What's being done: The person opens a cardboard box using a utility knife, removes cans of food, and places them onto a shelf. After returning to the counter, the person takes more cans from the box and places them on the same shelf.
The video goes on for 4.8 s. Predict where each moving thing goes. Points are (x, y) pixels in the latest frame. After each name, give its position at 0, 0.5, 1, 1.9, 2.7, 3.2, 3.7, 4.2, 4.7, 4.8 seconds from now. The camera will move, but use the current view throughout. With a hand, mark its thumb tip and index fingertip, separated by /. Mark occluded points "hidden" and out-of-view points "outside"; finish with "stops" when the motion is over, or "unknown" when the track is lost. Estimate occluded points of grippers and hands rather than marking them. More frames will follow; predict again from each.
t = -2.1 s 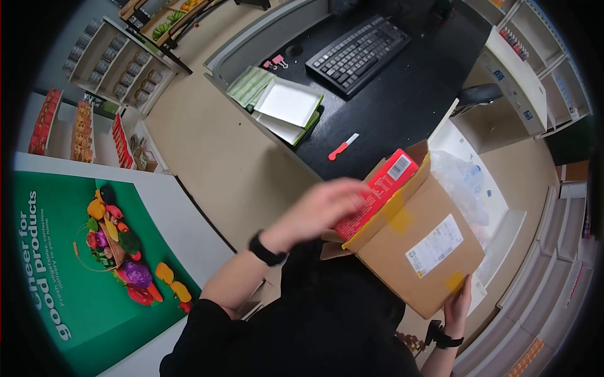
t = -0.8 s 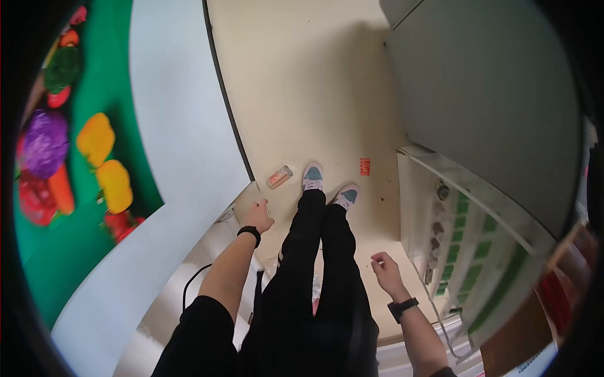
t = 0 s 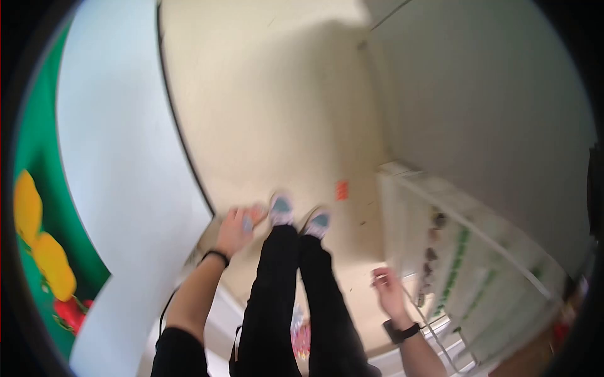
brown cardboard box: (538, 353) (538, 353) (538, 353) (549, 339) (535, 358) stops

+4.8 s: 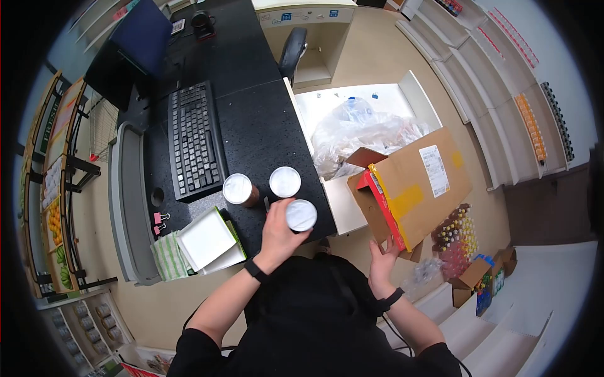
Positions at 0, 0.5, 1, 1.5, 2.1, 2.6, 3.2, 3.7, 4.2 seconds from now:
food can with white lid: (300, 217) (290, 216) (290, 216) (290, 216) (290, 216) (290, 216) (292, 225) (442, 260) (508, 244)
food can with white lid: hidden hidden hidden hidden (359, 242) (329, 233) (329, 223) (460, 255) (501, 266)
left hand: (309, 229)/(294, 201) (377, 240)/(382, 224) (403, 238)/(403, 223) (393, 238)/(395, 223) (359, 256)/(363, 224) (327, 262)/(328, 233) (295, 243)/(284, 212) (453, 285)/(448, 239) (512, 257)/(513, 235)
right hand: (372, 242)/(396, 232) (376, 247)/(388, 235) (387, 257)/(395, 242) (397, 244)/(391, 245) (376, 250)/(377, 241) (322, 244)/(330, 216) (317, 244)/(331, 211) (446, 277)/(460, 242) (493, 269)/(504, 262)

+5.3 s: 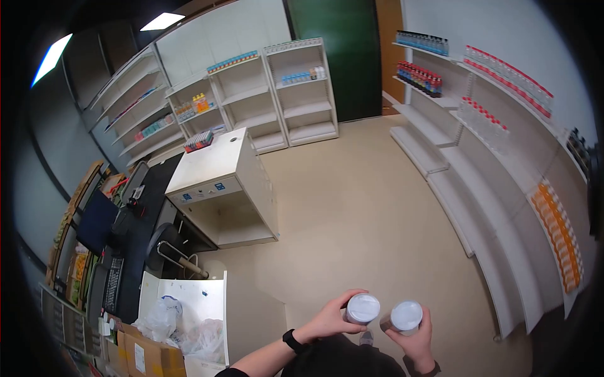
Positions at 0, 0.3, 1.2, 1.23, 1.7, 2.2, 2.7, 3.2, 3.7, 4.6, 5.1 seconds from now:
food can with white lid: (361, 310) (331, 232) (290, 104) (289, 102) (264, 95) (242, 94) (225, 96) stops
food can with white lid: (404, 318) (362, 233) (305, 107) (303, 106) (276, 97) (252, 96) (236, 96) (232, 97) (230, 95) stops
left hand: (364, 329)/(366, 294) (340, 243)/(331, 222) (295, 106)/(289, 105) (294, 104)/(288, 103) (268, 96)/(263, 96) (246, 94)/(242, 96) (228, 96)/(224, 96) (224, 97)/(223, 96) (223, 97)/(223, 95) (227, 102)/(224, 100) (226, 102)/(222, 101)
right hand: (385, 331)/(412, 307) (351, 241)/(362, 219) (300, 105)/(304, 101) (298, 103)/(302, 99) (271, 96)/(274, 93) (249, 95)/(251, 91) (234, 96)/(236, 93) (230, 96)/(233, 93) (229, 94)/(230, 91) stops

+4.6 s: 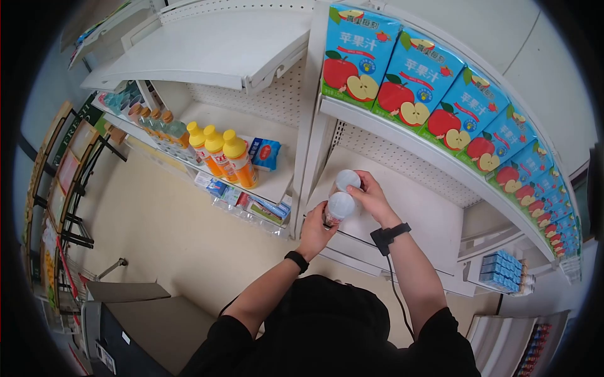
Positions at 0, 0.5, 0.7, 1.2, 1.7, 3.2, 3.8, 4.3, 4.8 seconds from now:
left hand: (335, 227)/(326, 203) (330, 225)/(319, 201) (306, 255)/(288, 236) outside outside unknown
right hand: (347, 188)/(350, 173) (351, 186)/(357, 173) (373, 208)/(376, 195) (341, 330)/(337, 326) outside unknown

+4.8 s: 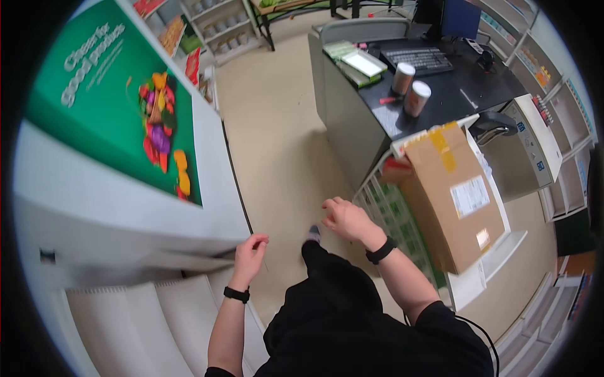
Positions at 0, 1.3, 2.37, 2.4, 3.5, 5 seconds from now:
food can with white lid: (403, 78) (408, 72) outside outside (525, 332) (576, 163)
food can with white lid: (416, 98) (422, 90) outside outside (521, 357) (583, 173)
left hand: (262, 244)/(264, 239) (409, 75)/(415, 64) outside outside (524, 341)/(532, 328) (579, 166)/(578, 159)
right hand: (324, 221)/(326, 208) (414, 90)/(434, 87) outside outside (519, 356)/(525, 356) (581, 174)/(584, 174)

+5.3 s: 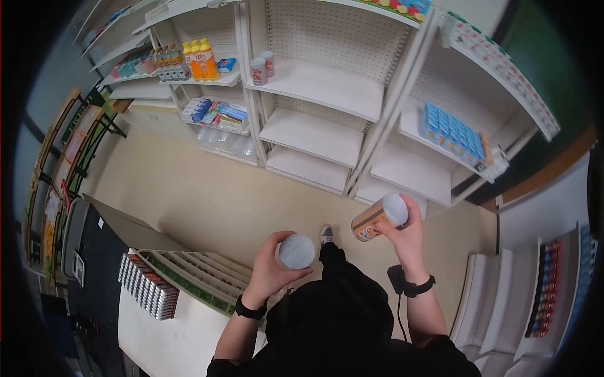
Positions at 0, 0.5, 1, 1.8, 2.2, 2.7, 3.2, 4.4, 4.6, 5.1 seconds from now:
food can with white lid: (295, 253) (269, 129) (233, 87) (258, 72) (269, 75) (277, 74) stops
food can with white lid: (380, 217) (310, 87) (279, 65) (280, 62) (279, 62) (279, 62) (279, 62) (279, 62) (279, 62) hidden
left hand: (310, 269)/(293, 235) (284, 145)/(264, 126) (243, 99)/(234, 86) (264, 84)/(259, 71) (276, 81)/(266, 71) (270, 87)/(266, 80) (268, 94)/(269, 89) (221, 199)/(220, 197) (268, 249)/(266, 249) (391, 305)/(390, 303)
right hand: (376, 226)/(398, 198) (306, 96)/(316, 77) (275, 70)/(289, 59) (279, 71)/(288, 61) (278, 90)/(282, 78) (276, 85)/(284, 75) (277, 87)/(284, 79) (287, 129)/(287, 128) (309, 160)/(309, 160) (338, 199)/(338, 198)

